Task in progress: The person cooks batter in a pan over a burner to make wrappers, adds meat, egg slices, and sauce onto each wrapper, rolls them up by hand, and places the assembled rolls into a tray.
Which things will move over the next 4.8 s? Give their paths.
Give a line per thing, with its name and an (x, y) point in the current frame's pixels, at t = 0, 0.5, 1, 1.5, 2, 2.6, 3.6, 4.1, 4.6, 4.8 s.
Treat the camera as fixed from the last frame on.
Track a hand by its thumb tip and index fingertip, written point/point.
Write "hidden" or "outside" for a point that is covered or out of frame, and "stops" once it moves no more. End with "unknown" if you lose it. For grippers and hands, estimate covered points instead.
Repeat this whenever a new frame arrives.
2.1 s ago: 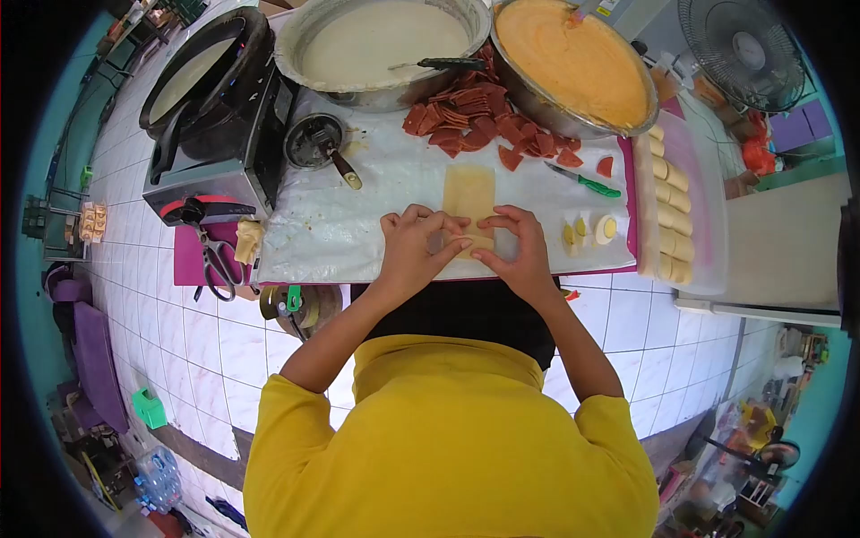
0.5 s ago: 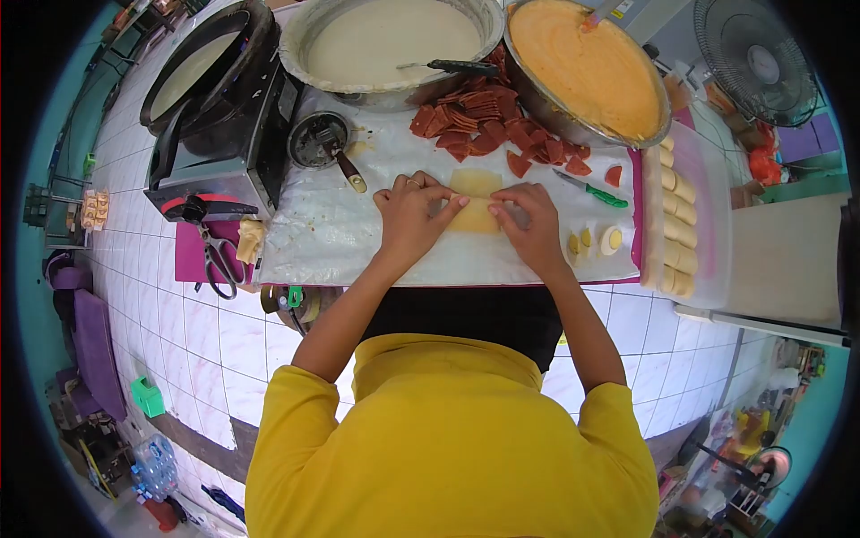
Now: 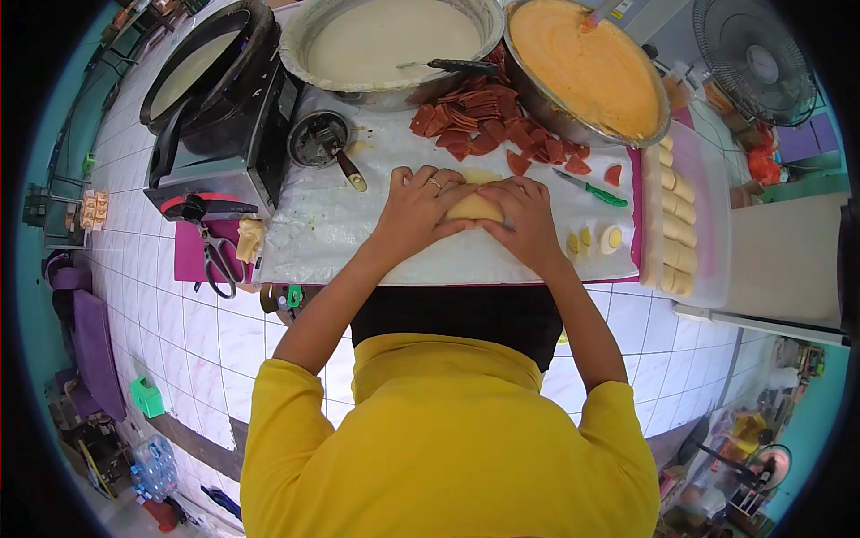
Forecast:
filled yellow crepe wrapper: (474, 204) (478, 222) (476, 200) (478, 221) (485, 228) (482, 228) (473, 245) (624, 236) (695, 177) (685, 167)
left hand: (468, 223)/(473, 189) (470, 238)/(471, 213) (473, 218)/(469, 180) (476, 248)/(475, 192) (486, 251)/(482, 187) (474, 263)/(467, 203) (434, 248)/(431, 224) (438, 248)/(439, 228) stops
right hand: (480, 220)/(482, 191) (486, 236)/(488, 213) (485, 216)/(485, 184) (507, 210)/(510, 203) (501, 202)/(511, 211) (502, 206)/(513, 215) (487, 257)/(466, 231) (635, 263)/(616, 227) (698, 196)/(693, 169) (690, 186)/(680, 160)

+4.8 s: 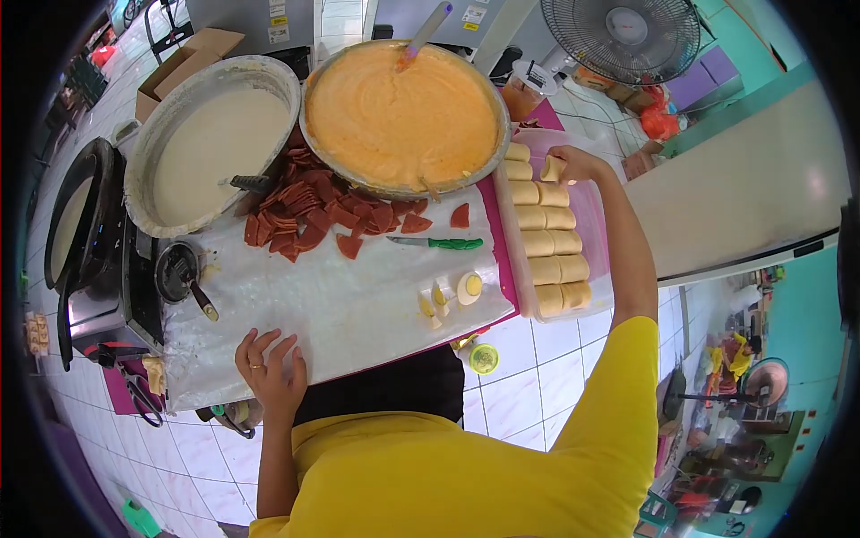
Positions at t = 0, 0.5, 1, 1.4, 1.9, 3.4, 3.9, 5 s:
filled yellow crepe wrapper: (69, 225) (69, 225) (69, 225) (69, 225) (69, 225) (237, 259) (289, 282) (222, 425)
black frying pan: (75, 226) (75, 226) (75, 226) (75, 226) (75, 226) (282, 224) (325, 253) (80, 268)
green-handled knife: (435, 242) (435, 242) (435, 242) (435, 242) (435, 242) (247, 402) (312, 342) (343, 304)
metal ladle with black handle: (242, 182) (242, 182) (242, 182) (242, 182) (242, 182) (242, 182) (242, 182) (237, 132)
left hand: (291, 350)/(290, 340) (290, 351)/(292, 341) (290, 354)/(292, 344) (293, 353)/(294, 345) (299, 360)/(296, 355) (285, 462)/(288, 431) (302, 461)/(299, 434) (173, 479)/(162, 443)
right hand: (563, 188)/(546, 164) (555, 191)/(540, 162) (566, 181)/(545, 161) (559, 185)/(538, 162) (472, 226)/(473, 216) (271, 429)/(260, 409) (282, 357)/(281, 341) (231, 101)/(240, 113)

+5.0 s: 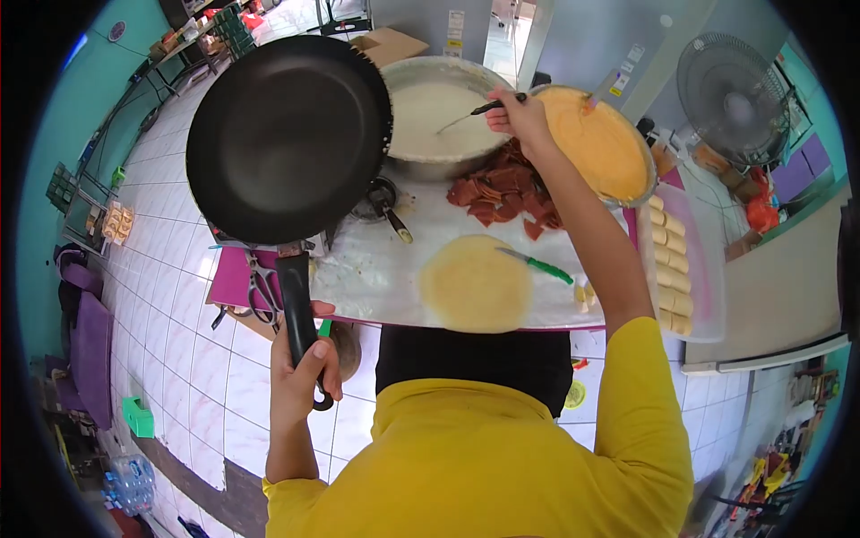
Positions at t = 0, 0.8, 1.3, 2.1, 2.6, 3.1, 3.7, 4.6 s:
filled yellow crepe wrapper: (476, 284) (476, 284) (476, 284) (476, 284) (476, 284) (476, 284) (476, 284) (493, 296)
black frying pan: (289, 140) (332, 107) (421, 111) (479, 62) (474, 57) (361, 89) (280, 111) (278, 114)
green-handled knife: (535, 264) (535, 264) (535, 264) (535, 264) (535, 264) (535, 264) (529, 260) (560, 237)
metal ladle with black handle: (477, 112) (528, 86) (549, 73) (584, 8) (589, 60) (551, 97) (483, 142) (483, 142)
left hand: (324, 338)/(325, 305) (311, 225)/(318, 218) (361, 170)/(383, 182) (498, 284)/(497, 241) (441, 262)/(442, 220) (305, 211)/(321, 203) (250, 144)/(295, 131) (452, 280)/(449, 274)
right hand: (493, 87)/(487, 99) (621, 72)/(600, 82) (654, 119)/(631, 112) (708, 117)/(683, 82) (742, 180)/(720, 136) (678, 138)/(653, 127) (549, 274)/(543, 254) (516, 304)/(513, 291)

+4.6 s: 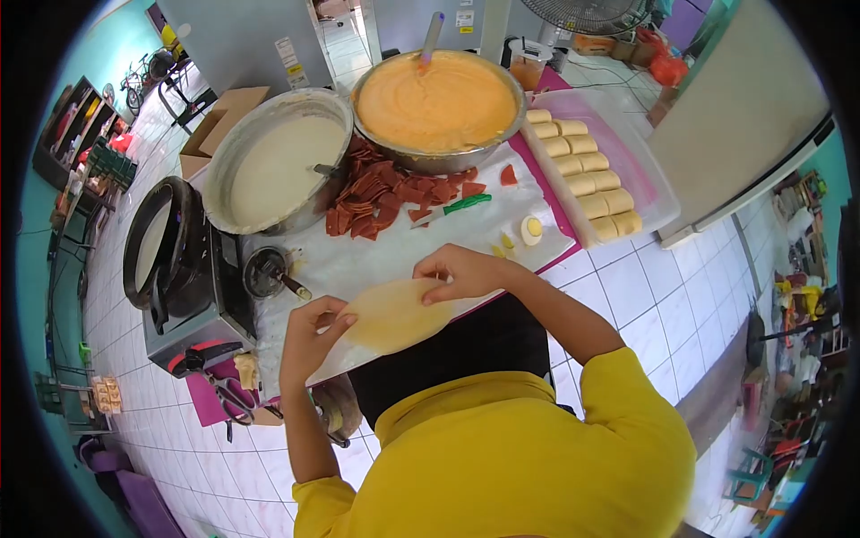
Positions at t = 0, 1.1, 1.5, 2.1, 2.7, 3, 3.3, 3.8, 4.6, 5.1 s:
filled yellow crepe wrapper: (395, 313) (419, 283) stops
long metal sauce spoon: (465, 145) (465, 145) (465, 145) (465, 145) (465, 145) (465, 145) (466, 146) (491, 127) (469, 185) (457, 253)
boiled egg slice: (508, 242) (508, 242) (508, 242) (505, 241) (426, 307) stops
red meat slice: hidden hidden hidden hidden hidden hidden hidden hidden (373, 228) (404, 279)
left hand: (354, 316)/(350, 312) (521, 425)/(588, 385) (562, 534)/outside (537, 503)/(599, 491) (395, 303)/(387, 283) (423, 319)/(413, 294) (385, 260)/(380, 246) (386, 219)/(375, 213) (371, 233)/(372, 230) (400, 286)/(398, 279)
right hand: (427, 305)/(419, 293) (524, 261)/(514, 246) (520, 258)/(511, 244) (514, 255)/(503, 245) (447, 310)/(431, 308) (489, 237)/(486, 217) (470, 149)/(466, 135) (540, 106)/(526, 105) (528, 142)/(515, 148) (499, 208)/(488, 216)

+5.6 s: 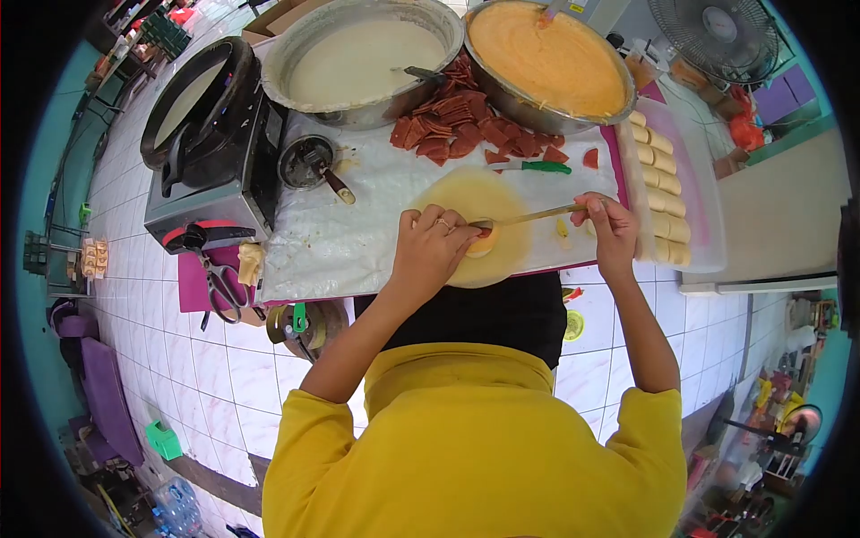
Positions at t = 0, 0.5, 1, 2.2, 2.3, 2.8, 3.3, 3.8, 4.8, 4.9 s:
long metal sauce spoon: (529, 217) (578, 146) (572, 115) stops
left hand: (471, 240)/(475, 231) (469, 254)/(473, 245) (400, 245)/(405, 239) (516, 208)/(525, 201) (512, 203)/(514, 196) (475, 209)/(474, 194) (463, 229)/(473, 216) (451, 272)/(470, 266) (474, 247)/(461, 215) (469, 254)/(459, 210)
right hand: (589, 201)/(574, 200) (675, 159)/(654, 152) (540, 167)/(562, 138) (528, 240)/(540, 223) (522, 247)/(534, 230) (496, 277)/(495, 264) (498, 257)/(497, 226) (501, 275)/(489, 255) (485, 258)/(484, 238) (484, 256)/(485, 235)

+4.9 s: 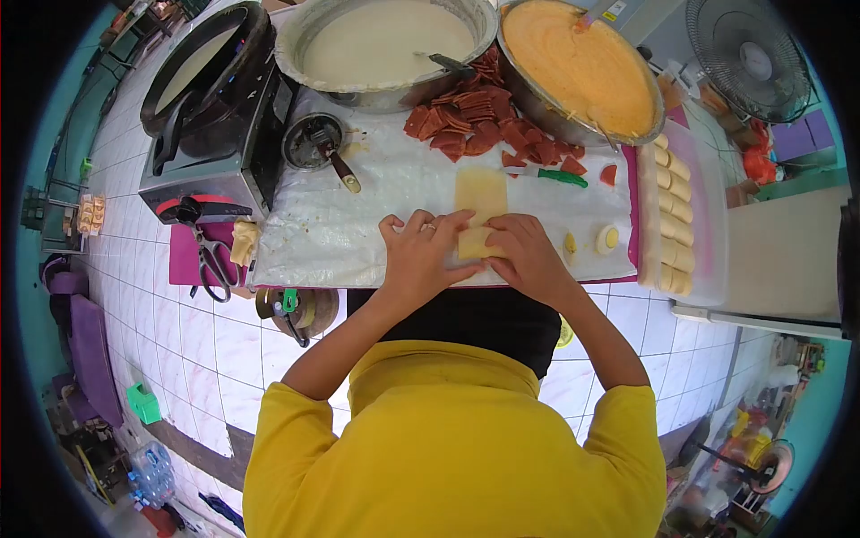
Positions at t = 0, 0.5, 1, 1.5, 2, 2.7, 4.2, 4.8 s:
filled yellow crepe wrapper: (480, 219) (484, 212) (482, 205) (488, 205) (482, 192) (484, 215) (566, 218) (686, 149)
left hand: (474, 259)/(469, 214) (474, 232)/(468, 217) (477, 210)/(470, 182) (478, 223)/(482, 191) (476, 204)/(472, 171) (484, 247)/(484, 182) (450, 252)/(449, 222) (461, 252)/(457, 222)
right hand: (488, 263)/(493, 242) (505, 232)/(505, 210) (496, 230)/(492, 203) (500, 224)/(495, 197) (498, 203)/(501, 171) (515, 192)/(522, 192) (573, 243)/(560, 205) (684, 165)/(682, 144)

